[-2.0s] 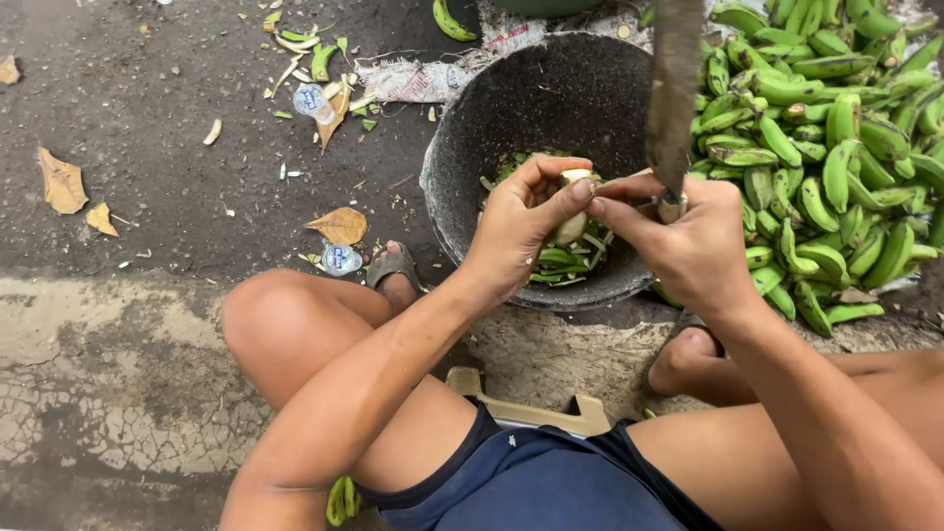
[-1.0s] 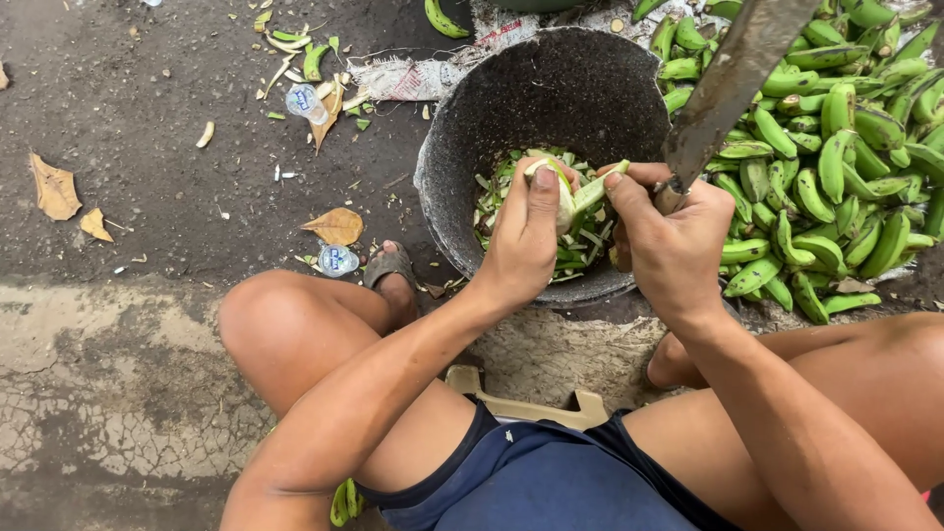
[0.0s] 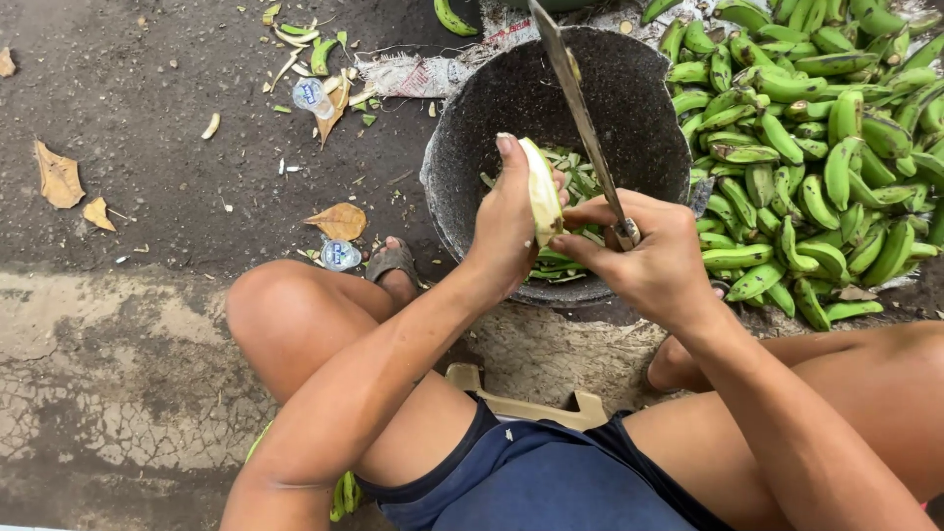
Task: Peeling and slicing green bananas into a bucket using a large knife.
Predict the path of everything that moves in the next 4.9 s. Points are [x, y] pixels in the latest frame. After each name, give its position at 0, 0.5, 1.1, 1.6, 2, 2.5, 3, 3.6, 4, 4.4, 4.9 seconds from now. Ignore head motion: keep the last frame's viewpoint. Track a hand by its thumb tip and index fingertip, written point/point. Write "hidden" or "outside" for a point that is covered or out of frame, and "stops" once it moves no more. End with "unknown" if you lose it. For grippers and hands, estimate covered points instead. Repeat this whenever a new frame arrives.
large cleaver knife: [581, 115] [617, 109] [665, 104] [688, 84] [736, 89] [771, 87] [697, 80] [753, 80] [748, 98] [740, 92] [725, 94]
partly peeled green banana: [541, 192] [549, 189] [537, 192] [569, 196] [589, 205] [526, 164] [551, 193] [582, 228] [591, 225] [593, 229] [579, 226]
left hand: [496, 136]/[555, 171] [511, 149]/[571, 179] [493, 145]/[571, 164] [542, 186]/[588, 203] [571, 205]/[595, 209] [502, 145]/[547, 155] [520, 142]/[568, 174] [572, 170]/[608, 244] [586, 195]/[594, 229] [587, 197]/[593, 233] [564, 182]/[584, 188]
right hand: [557, 236]/[559, 214] [567, 227]/[569, 221] [573, 225]/[568, 222] [591, 204]/[594, 181] [604, 199]/[593, 196] [631, 199]/[619, 218] [615, 210]/[612, 196] [614, 206]/[617, 192] [600, 221]/[613, 204] [598, 223]/[614, 221] [590, 212]/[605, 204]

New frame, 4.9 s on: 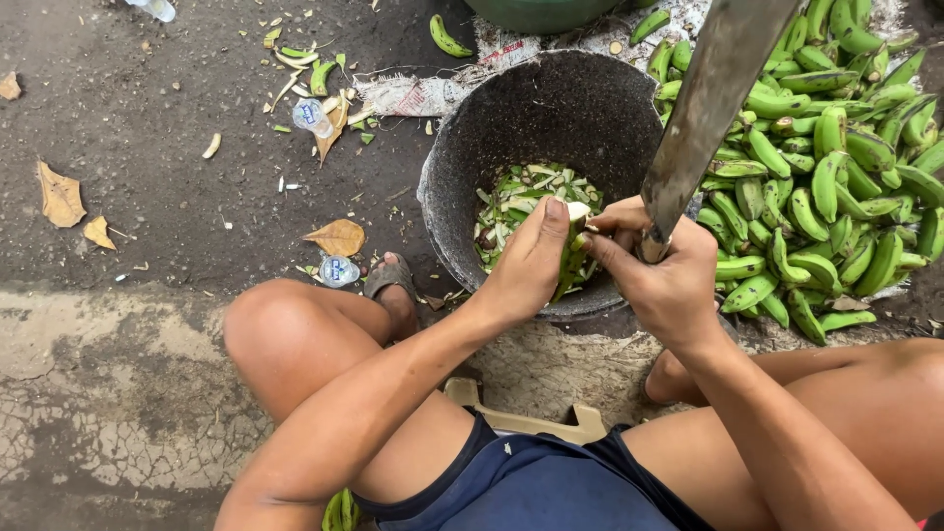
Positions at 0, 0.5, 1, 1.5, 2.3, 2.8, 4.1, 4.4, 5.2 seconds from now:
large cleaver knife: [708, 118] [709, 117] [701, 118] [651, 117] [583, 225] [566, 223] [669, 115] [583, 171] [563, 182]
partly peeled green banana: [572, 243] [582, 246] [583, 259] [497, 164] [521, 170] [517, 163] [545, 209] [525, 204] [528, 192]
left hand: [557, 202]/[578, 207] [578, 218]/[583, 241] [555, 210]/[577, 261] [453, 110]/[526, 136] [476, 111]/[551, 143] [457, 129]/[535, 141] [517, 161]/[569, 196] [487, 148]/[550, 174] [496, 164]/[527, 139]
right hand: [583, 230]/[597, 223] [587, 239]/[601, 230] [607, 233]/[614, 232] [676, 191]/[604, 250] [637, 268]/[577, 359] [612, 263]/[544, 360] [606, 218]/[614, 221] [653, 230]/[559, 308] [617, 231]/[534, 332]

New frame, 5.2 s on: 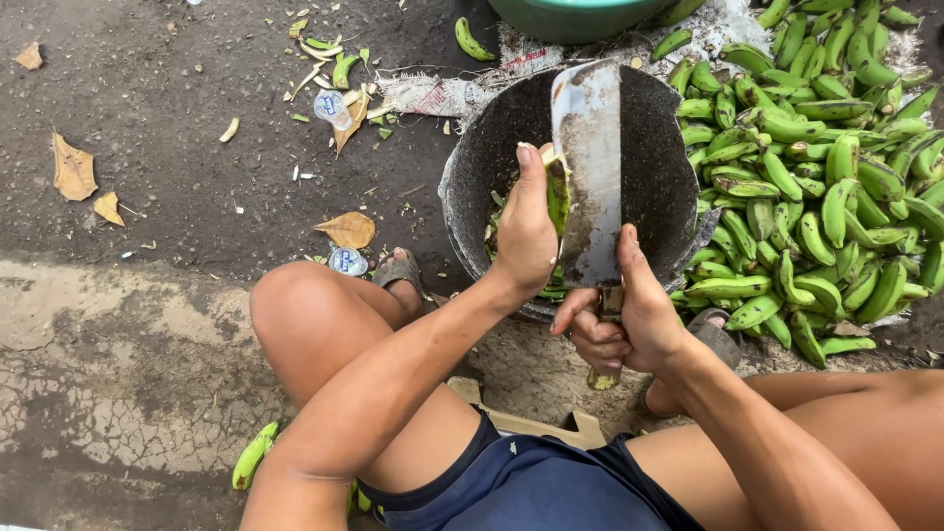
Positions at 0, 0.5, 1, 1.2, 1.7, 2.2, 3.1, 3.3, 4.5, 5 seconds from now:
large cleaver knife: [590, 184] [585, 184] [583, 179] [579, 176] [612, 156] [718, 111] [667, 125] [663, 128] [580, 204] [567, 217]
partly peeled green banana: [555, 192] [558, 195] [558, 194] [563, 194] [546, 179] [599, 239] [584, 271] [585, 268] [520, 181] [514, 215]
left hand: [528, 160]/[556, 140] [520, 172]/[550, 145] [523, 168]/[540, 153] [525, 167]/[543, 147] [524, 149]/[558, 149] [598, 197]/[626, 195] [604, 220]/[601, 227] [600, 213]/[602, 225] [492, 120]/[542, 145] [524, 122]/[574, 160]
right hand: [640, 236]/[549, 331] [635, 224]/[568, 336] [631, 225]/[556, 328] [628, 230]/[557, 323] [644, 214]/[578, 284] [606, 222]/[609, 215] [599, 240]/[610, 260] [599, 234]/[614, 267] [635, 249]/[555, 341] [632, 244]/[575, 340]

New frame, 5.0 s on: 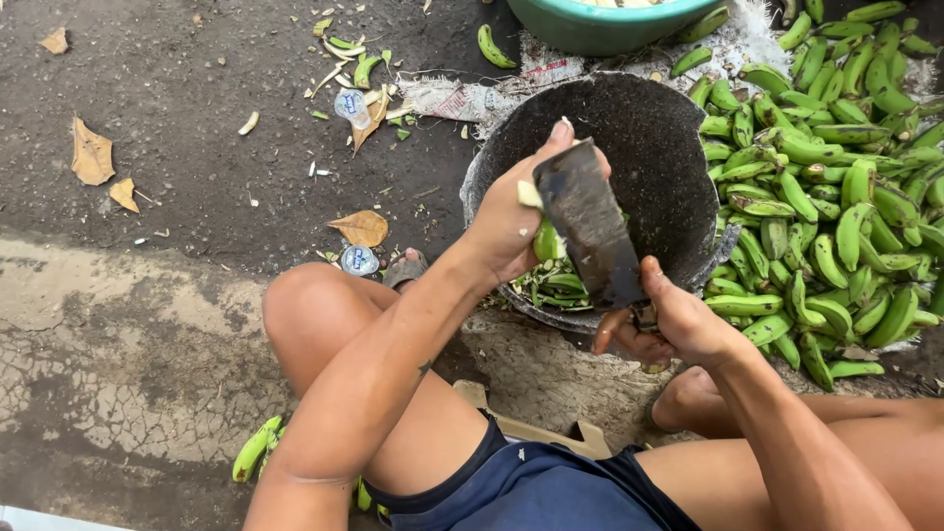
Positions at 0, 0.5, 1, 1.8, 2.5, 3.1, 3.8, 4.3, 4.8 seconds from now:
large cleaver knife: [593, 229] [738, 122] [745, 118] [613, 186] [598, 214] [714, 167] [559, 263] [582, 231] [580, 223]
partly peeled green banana: [547, 224] [614, 226] [602, 215] [564, 211] [566, 221] [583, 190] [571, 196] [579, 217] [576, 246]
left hand: [564, 133]/[610, 173] [615, 179]/[614, 205] [588, 166]/[610, 196] [556, 149]/[590, 196] [549, 167]/[587, 174] [565, 141]/[606, 164] [560, 156]/[597, 153] [568, 170]/[610, 171] [571, 186]/[604, 182]
right hand: [657, 259]/[594, 352] [624, 219]/[627, 223] [636, 199]/[642, 210] [669, 239]/[578, 319] [653, 259]/[577, 350] [693, 222]/[659, 279] [613, 297]/[654, 309] [631, 268]/[675, 293] [626, 259]/[673, 286]

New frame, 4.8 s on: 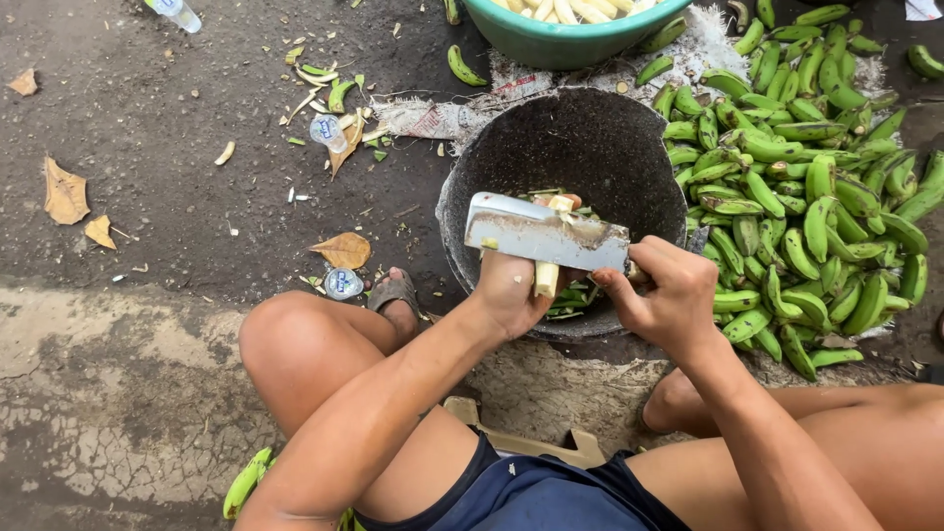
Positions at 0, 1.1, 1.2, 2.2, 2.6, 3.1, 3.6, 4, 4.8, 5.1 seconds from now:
large cleaver knife: [552, 236] [869, 120] [805, 186] [781, 310] [743, 174] [665, 209] [581, 246] [661, 184] [572, 291] [606, 266]
green banana: [735, 301] [735, 301] [735, 301] [732, 259] [655, 238] [616, 264] [607, 272] [562, 251] [601, 284] [592, 298]
left hand: [540, 200]/[573, 195] [588, 259]/[568, 211] [558, 317]/[559, 267] [549, 311]/[546, 266] [610, 241]/[671, 223] [612, 278]/[593, 273] [588, 285]/[559, 269] [567, 253]/[541, 216] [595, 316]/[569, 331] [602, 337]/[582, 286]
right hand: [598, 269]/[646, 292] [773, 174]/[753, 205] [739, 224]/[740, 237] [734, 277]/[724, 285] [676, 267]/[669, 276] [673, 284]/[644, 297] [630, 275]/[650, 320] [643, 248]/[607, 276] [621, 316]/[645, 337] [630, 272]/[621, 329]

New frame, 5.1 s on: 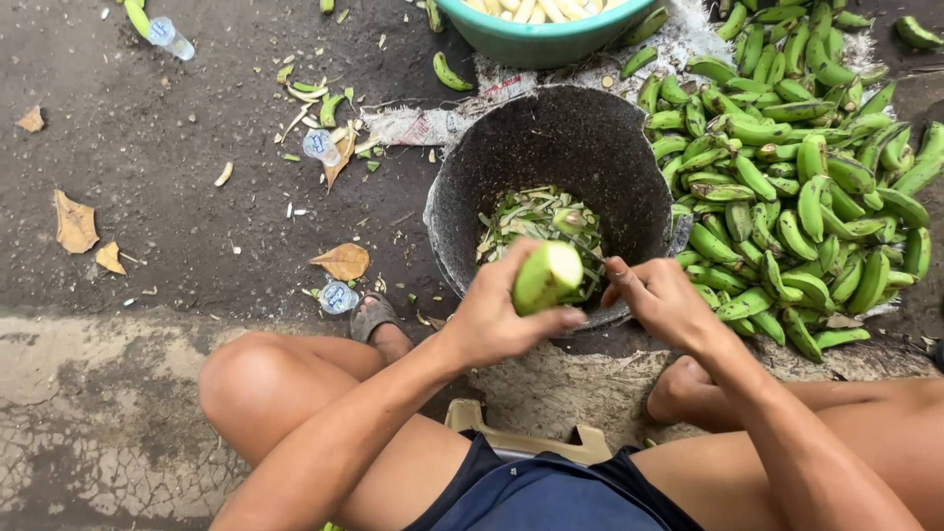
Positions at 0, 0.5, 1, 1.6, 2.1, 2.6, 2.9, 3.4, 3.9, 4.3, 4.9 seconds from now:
large cleaver knife: [590, 254] [573, 271] [557, 273] [587, 259] [548, 280] [575, 259] [540, 282] [569, 253] [575, 267] [540, 286] [560, 265]
green banana: [546, 277] [490, 223] [471, 212] [484, 212] [463, 210] [486, 212] [457, 209] [488, 205] [437, 205] [454, 204] [478, 209]
left hand: [583, 321]/[563, 274] [526, 236]/[505, 191] [496, 228]/[492, 185] [481, 205]/[490, 175] [451, 211]/[478, 169] [458, 211]/[511, 190] [411, 196]/[482, 172] [460, 207]/[506, 183] [379, 171]/[432, 150] [410, 186]/[473, 167] [446, 201]/[498, 185]
right hand: [612, 258]/[610, 315] [614, 306]/[567, 356] [599, 299]/[576, 357] [628, 297]/[573, 359] [598, 308]/[571, 371] [625, 298]/[577, 367] [588, 311]/[570, 374] [618, 291]/[578, 359] [620, 303]/[585, 369] [587, 314]/[573, 388] [609, 301]/[580, 370]

